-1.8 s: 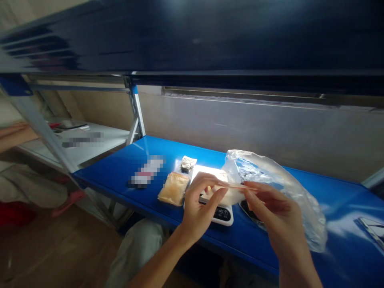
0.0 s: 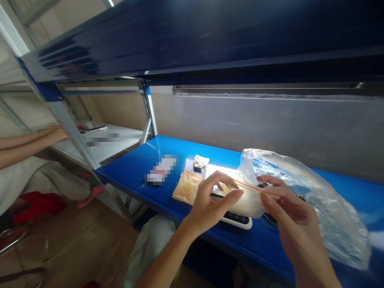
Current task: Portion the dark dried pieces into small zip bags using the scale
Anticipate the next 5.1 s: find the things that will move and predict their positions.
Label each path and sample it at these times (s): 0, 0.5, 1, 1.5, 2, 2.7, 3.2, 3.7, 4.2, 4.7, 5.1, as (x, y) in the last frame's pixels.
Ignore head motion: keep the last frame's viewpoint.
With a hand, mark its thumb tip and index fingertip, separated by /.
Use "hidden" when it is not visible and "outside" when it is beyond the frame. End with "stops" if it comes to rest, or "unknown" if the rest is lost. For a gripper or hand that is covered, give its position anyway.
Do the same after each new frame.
empty clear zip bag with red seal: (246, 200) (243, 200) (241, 208) (244, 205) (248, 204) (250, 207) (249, 211) (249, 212) (243, 208) (247, 214) (243, 213)
left hand: (240, 188)/(238, 191) (240, 186)/(239, 190) (237, 188)/(238, 190) (238, 187)/(238, 192) (247, 193)/(244, 188) (245, 194)/(245, 198) (243, 193)/(241, 200) (249, 196)/(244, 194) (245, 193)/(241, 196) (248, 196)/(242, 200) (249, 197)/(245, 200)
right hand: (259, 193)/(257, 199) (255, 190)/(251, 193) (253, 190)/(250, 196) (263, 192)/(259, 199) (266, 192)/(263, 197) (259, 192)/(252, 198) (254, 191)/(250, 197) (254, 191)/(250, 196) (251, 196)/(245, 201) (255, 193)/(257, 212) (251, 192)/(251, 206)

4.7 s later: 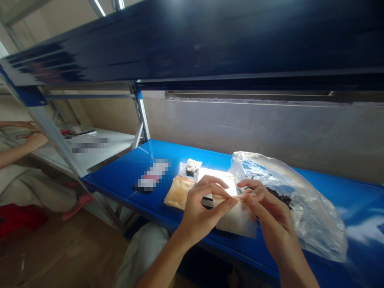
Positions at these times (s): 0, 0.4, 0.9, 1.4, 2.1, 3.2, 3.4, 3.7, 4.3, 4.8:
empty clear zip bag with red seal: (236, 217) (233, 216) (232, 217) (240, 217) (242, 214) (237, 223) (232, 219) (229, 213) (227, 209) (225, 207)
left hand: (237, 199)/(232, 203) (238, 200)/(235, 202) (235, 198)/(234, 206) (244, 206)/(240, 209) (238, 197)/(240, 199) (232, 197)/(233, 205) (232, 197)/(231, 203) (237, 200)/(232, 203) (232, 196)/(231, 201) (229, 191)/(227, 195)
right hand: (244, 195)/(246, 214) (239, 194)/(240, 208) (236, 197)/(241, 212) (243, 195)/(246, 208) (248, 194)/(249, 197) (234, 204)/(236, 212) (240, 202)/(243, 210) (241, 201)/(243, 209) (234, 195)/(236, 203) (241, 193)/(241, 208)

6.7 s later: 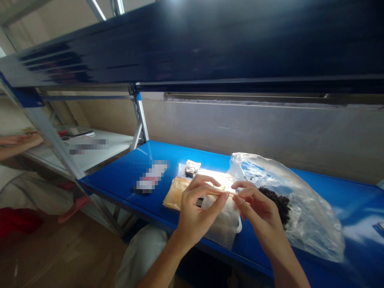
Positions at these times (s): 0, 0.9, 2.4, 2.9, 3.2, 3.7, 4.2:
empty clear zip bag with red seal: (223, 220) (224, 210) (228, 211) (231, 205) (198, 172) (180, 185) (182, 192)
left hand: (226, 193)/(226, 198) (232, 196)/(232, 198) (223, 187)/(235, 197) (243, 210)/(234, 180) (199, 174)/(190, 158) (180, 179)/(177, 167) (180, 184)/(181, 178)
right hand: (233, 195)/(235, 206) (235, 198)/(233, 203) (243, 201)/(237, 209) (250, 189)/(243, 203) (250, 188)/(244, 180) (255, 187)/(251, 182) (255, 187)/(252, 183)

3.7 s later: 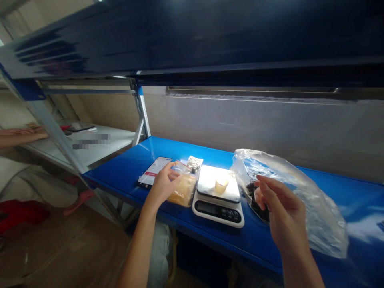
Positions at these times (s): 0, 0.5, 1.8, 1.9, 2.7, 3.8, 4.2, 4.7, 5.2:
small zip bag of dark dried pieces: (194, 165) (194, 165) (200, 166) (199, 165) (204, 145) (313, 193) (326, 188) (295, 189) (291, 199)
left hand: (182, 175)/(179, 163) (181, 179)/(183, 174) (187, 171)/(193, 167) (184, 166)/(192, 163) (192, 144)/(191, 145) (289, 205)/(292, 210) (292, 192)/(283, 203) (292, 189)/(283, 188) (309, 199)/(298, 213)
right hand: (258, 183)/(254, 178) (258, 183)/(255, 179) outside outside outside (302, 183)/(278, 175) (285, 188)/(272, 176) (289, 194)/(289, 181) (289, 204)/(297, 196)

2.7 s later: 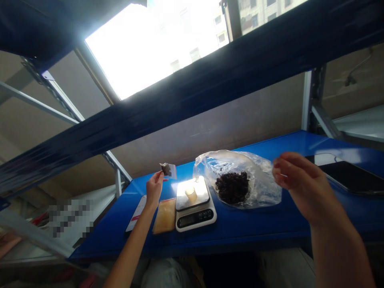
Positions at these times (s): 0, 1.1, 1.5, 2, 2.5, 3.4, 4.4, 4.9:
small zip bag of dark dried pieces: (168, 170) (218, 179) (211, 178) (215, 179) (219, 185) (193, 203) stops
left hand: (165, 172)/(167, 172) (229, 187)/(234, 189) (224, 177)/(226, 187) (224, 175)/(222, 176) (230, 178)/(232, 190) (199, 188)/(199, 205) (200, 195)/(200, 210) (198, 193)/(198, 207)
right hand: (274, 160)/(275, 160) (232, 166)/(223, 166) (219, 177)/(215, 171) (226, 178)/(225, 168) (230, 185)/(231, 177) (199, 200)/(198, 195) (200, 200)/(200, 199) (198, 207)/(197, 194)

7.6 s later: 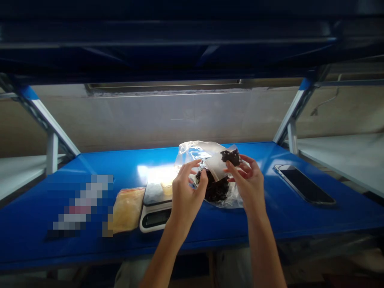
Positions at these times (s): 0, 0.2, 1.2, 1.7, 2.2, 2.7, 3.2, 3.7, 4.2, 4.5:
small zip bag of dark dried pieces: (224, 162) (213, 169) (218, 172) (215, 171) (218, 174) (224, 173) (218, 172) (216, 171) (215, 173) (219, 171)
left hand: (204, 171)/(204, 162) (207, 170)/(202, 158) (210, 170)/(211, 171) (206, 167)/(208, 169) (208, 169)/(209, 170) (212, 164)/(209, 160) (211, 164)/(212, 165) (208, 162)/(208, 163) (211, 164)/(213, 164) (211, 164)/(213, 163)
right hand: (226, 161)/(233, 154) (218, 167)/(220, 159) (226, 163)/(224, 164) (225, 163)/(224, 165) (228, 163)/(227, 164) (234, 162)/(233, 163) (230, 164)/(228, 162) (227, 165)/(224, 165) (225, 166)/(225, 167) (229, 164)/(228, 165)

